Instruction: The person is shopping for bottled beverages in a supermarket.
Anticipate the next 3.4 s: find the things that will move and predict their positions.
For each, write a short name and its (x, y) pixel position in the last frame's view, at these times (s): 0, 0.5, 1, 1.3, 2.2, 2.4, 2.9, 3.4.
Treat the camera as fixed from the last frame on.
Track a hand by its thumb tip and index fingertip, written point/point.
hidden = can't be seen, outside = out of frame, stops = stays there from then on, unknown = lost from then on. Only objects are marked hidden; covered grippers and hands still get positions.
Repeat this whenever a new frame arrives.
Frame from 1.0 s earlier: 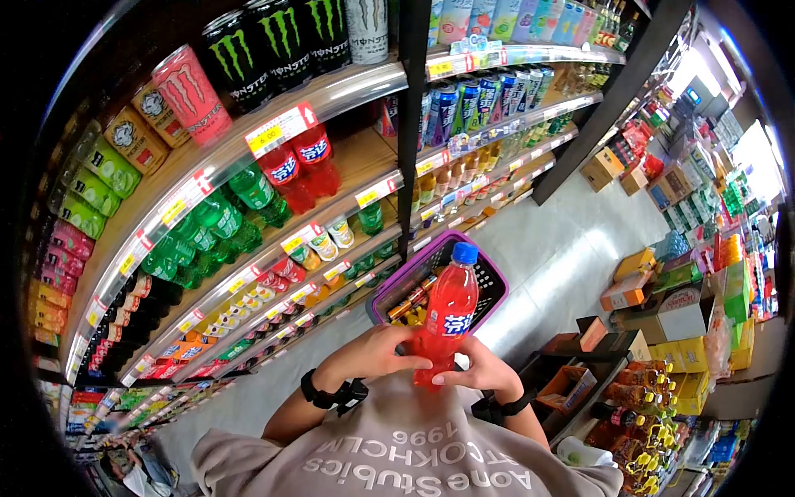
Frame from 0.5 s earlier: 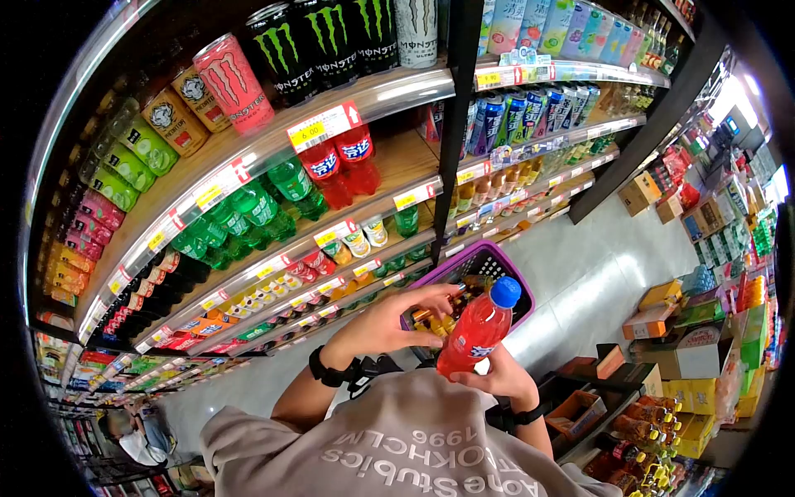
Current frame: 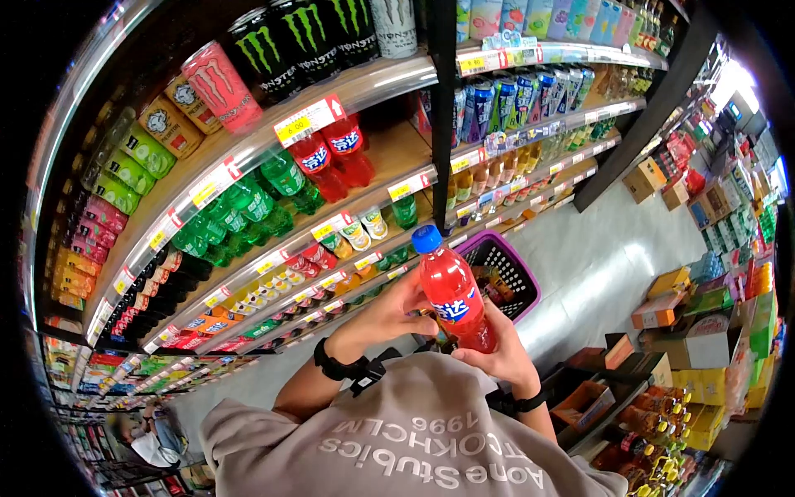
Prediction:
red Fanta bottle with blue cap: (455, 296) (425, 265) (391, 156) (394, 143) (395, 124) stops
left hand: (437, 333)/(444, 256) (433, 278)/(427, 239) (421, 174)/(387, 141) (424, 160)/(390, 123) (414, 121)/(370, 101) (412, 123)/(368, 99) (427, 196)/(427, 180) (417, 351)/(419, 347)
right hand: (453, 353)/(465, 312) (472, 367)/(480, 296) (495, 377)/(490, 336) (502, 378)/(497, 341) (505, 358)/(504, 331) (502, 358)/(501, 333) (541, 329)/(542, 310) (520, 306)/(524, 303)

